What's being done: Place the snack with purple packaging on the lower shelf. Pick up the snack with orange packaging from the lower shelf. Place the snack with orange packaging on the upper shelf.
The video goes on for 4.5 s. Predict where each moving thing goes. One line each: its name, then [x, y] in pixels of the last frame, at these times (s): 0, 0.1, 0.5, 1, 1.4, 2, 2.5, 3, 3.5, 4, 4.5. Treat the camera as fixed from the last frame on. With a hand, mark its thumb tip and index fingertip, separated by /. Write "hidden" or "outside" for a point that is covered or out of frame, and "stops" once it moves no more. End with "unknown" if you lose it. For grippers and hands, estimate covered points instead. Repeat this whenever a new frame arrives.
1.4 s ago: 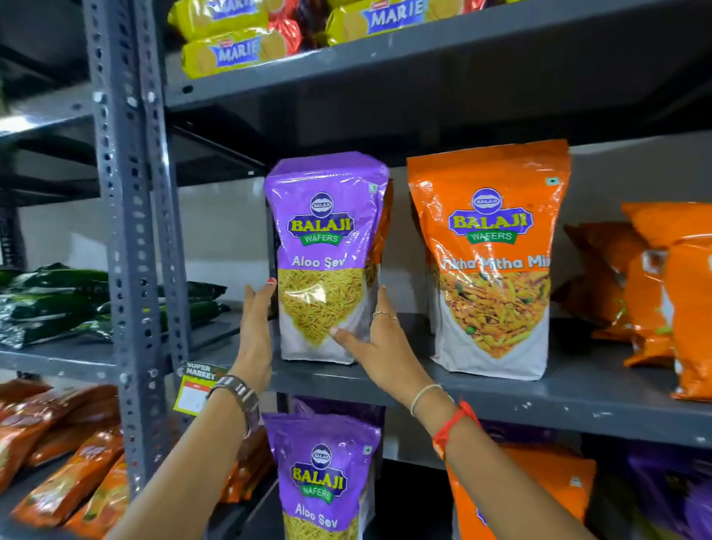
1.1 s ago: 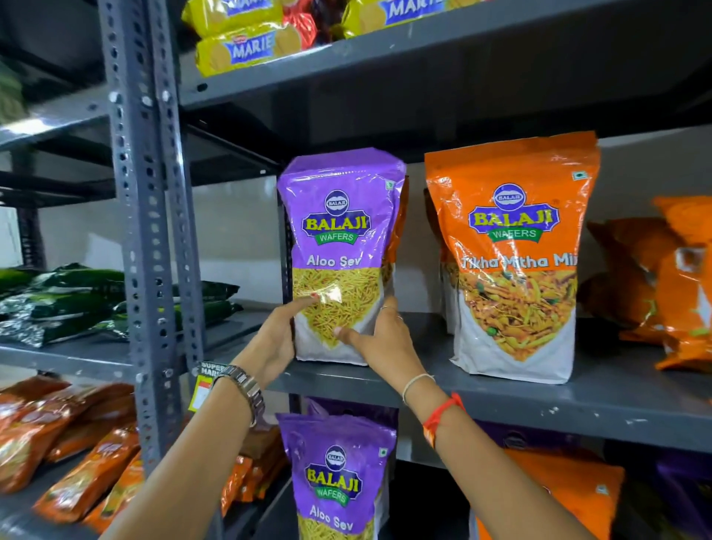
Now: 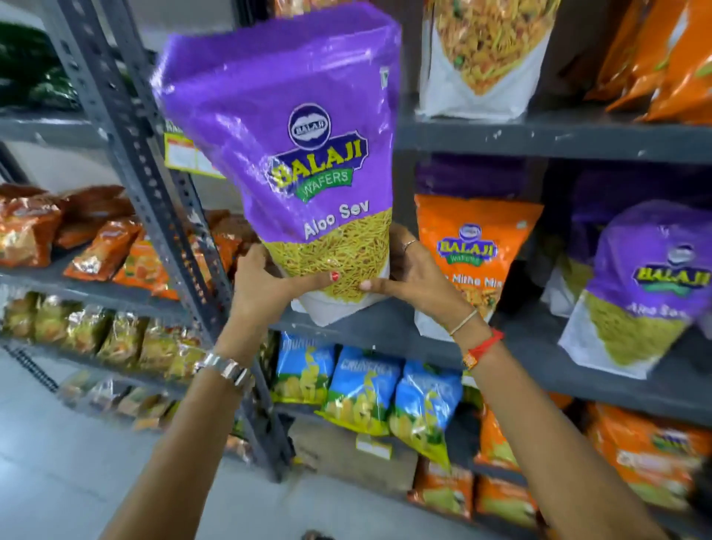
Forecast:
purple Balaji Aloo Sev pouch: [311, 178] [321, 219] [354, 277] [368, 256] [375, 246] [371, 258] stops
orange Balaji Tikha Mitha Mix pouch: [469, 262] [469, 262] [469, 262] [469, 262] [469, 262] [466, 267] [406, 220] [313, 8] outside outside [299, 70]
left hand: [335, 277]/[307, 244] [346, 304]/[313, 274] [373, 332]/[349, 330] [388, 305]/[341, 296] [405, 304]/[381, 284] [440, 314]/[428, 293] [384, 287]/[375, 259] [283, 110]/[282, 82] [265, 17]/[268, 17] [265, 39]/[264, 39] [267, 109]/[239, 99]
right hand: [356, 286]/[366, 232] [362, 308]/[371, 259] [382, 335]/[395, 296] [402, 318]/[399, 286] [461, 315]/[498, 300] [456, 324]/[485, 312] [416, 296]/[448, 269] [323, 129]/[367, 100] [285, 11]/outside [285, 38]/[331, 26] [342, 151]/[347, 137]

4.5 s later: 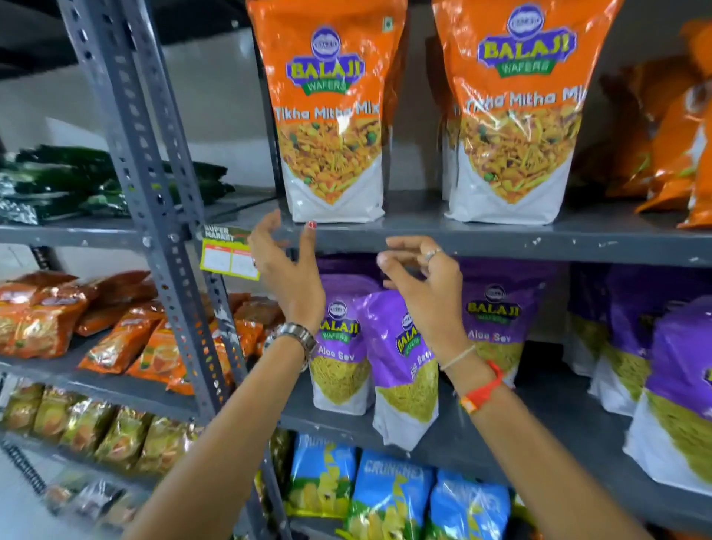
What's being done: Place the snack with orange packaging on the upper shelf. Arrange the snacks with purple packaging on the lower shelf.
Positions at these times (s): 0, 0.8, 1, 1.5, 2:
purple Balaji Aloo Sev pouch: [405, 362] [400, 353] [405, 352] [481, 351] [493, 354]
left hand: [307, 222]/[280, 213] [389, 393]/[370, 381] [393, 388]/[380, 376] [450, 372]/[455, 376] [460, 371]/[463, 373]
right hand: [381, 260]/[387, 248] [421, 394]/[426, 369] [426, 396]/[430, 371] [490, 406]/[515, 381] [496, 404]/[524, 390]

